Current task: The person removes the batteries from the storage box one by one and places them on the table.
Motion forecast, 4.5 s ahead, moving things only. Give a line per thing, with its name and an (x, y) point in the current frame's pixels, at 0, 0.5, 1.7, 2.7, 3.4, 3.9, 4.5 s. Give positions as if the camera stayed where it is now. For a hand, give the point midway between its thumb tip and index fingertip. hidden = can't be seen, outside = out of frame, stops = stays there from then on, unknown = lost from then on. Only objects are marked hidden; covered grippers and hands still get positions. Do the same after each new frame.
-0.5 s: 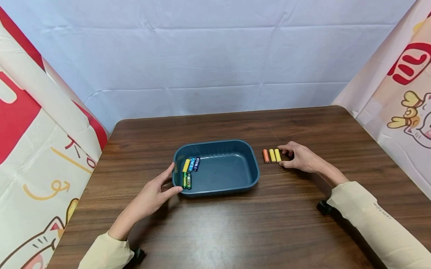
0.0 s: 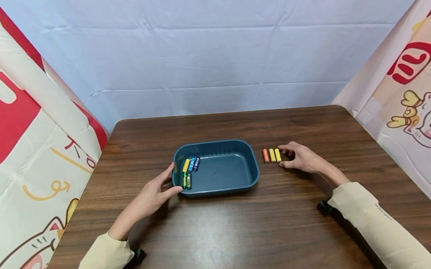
right hand: (283, 155) (285, 149) (212, 152) (205, 164) (200, 164) (199, 164) (202, 167)

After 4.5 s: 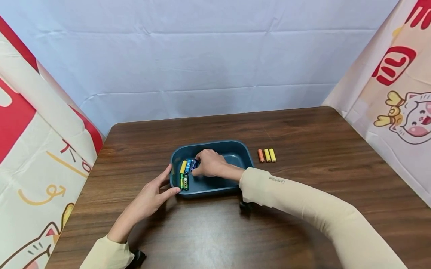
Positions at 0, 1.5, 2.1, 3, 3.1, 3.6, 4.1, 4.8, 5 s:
dark blue battery: (194, 164) (284, 145) (281, 154) stops
right hand: (199, 168) (289, 148) (288, 154) (285, 155) (285, 155) (284, 154) (284, 154) (252, 143) (234, 148)

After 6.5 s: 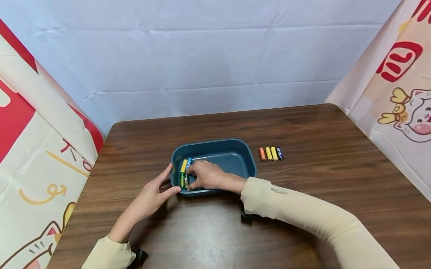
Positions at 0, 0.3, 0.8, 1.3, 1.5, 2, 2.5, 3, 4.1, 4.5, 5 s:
green and black patterned battery: (186, 181) (186, 181) (186, 181) (188, 180) (189, 179) (205, 165) (248, 139) (289, 136) (286, 153) stops
right hand: (191, 182) (190, 182) (192, 183) (195, 185) (198, 184) (211, 166) (253, 141) (292, 139) (292, 152) stops

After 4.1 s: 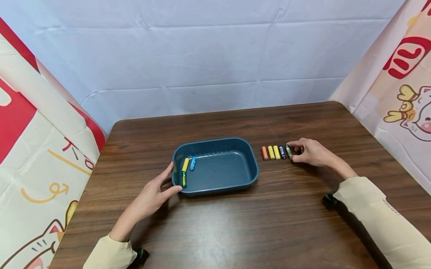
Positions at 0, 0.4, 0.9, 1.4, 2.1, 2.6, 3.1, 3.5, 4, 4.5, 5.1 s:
right hand: (294, 151) (294, 152) (294, 152) (293, 149) (244, 142) (208, 155) (200, 165) (198, 163) (196, 163) (198, 167) (204, 161)

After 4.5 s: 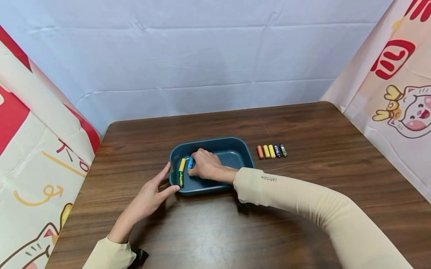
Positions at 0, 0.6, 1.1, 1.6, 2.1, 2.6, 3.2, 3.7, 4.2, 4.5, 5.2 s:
light blue battery: (191, 164) (194, 156) (226, 132) (278, 120) (292, 137) (290, 149) stops
right hand: (195, 167) (201, 161) (230, 138) (280, 126) (295, 140) (295, 149) (294, 150) (293, 150) (294, 150) (294, 146) (249, 146)

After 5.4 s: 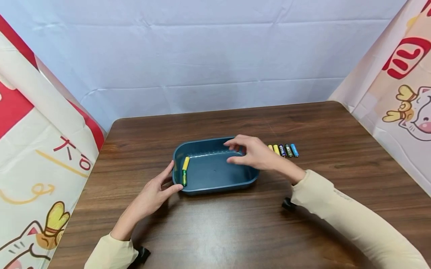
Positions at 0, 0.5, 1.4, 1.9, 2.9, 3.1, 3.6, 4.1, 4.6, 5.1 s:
green and yellow battery: (185, 178) (185, 178) (185, 178) (183, 178) (185, 178) (187, 176) (209, 158) (267, 128) (300, 136) (302, 146)
right hand: (232, 154) (198, 171) (190, 180) (189, 180) (191, 184) (194, 182) (215, 162) (271, 131) (305, 139) (307, 148)

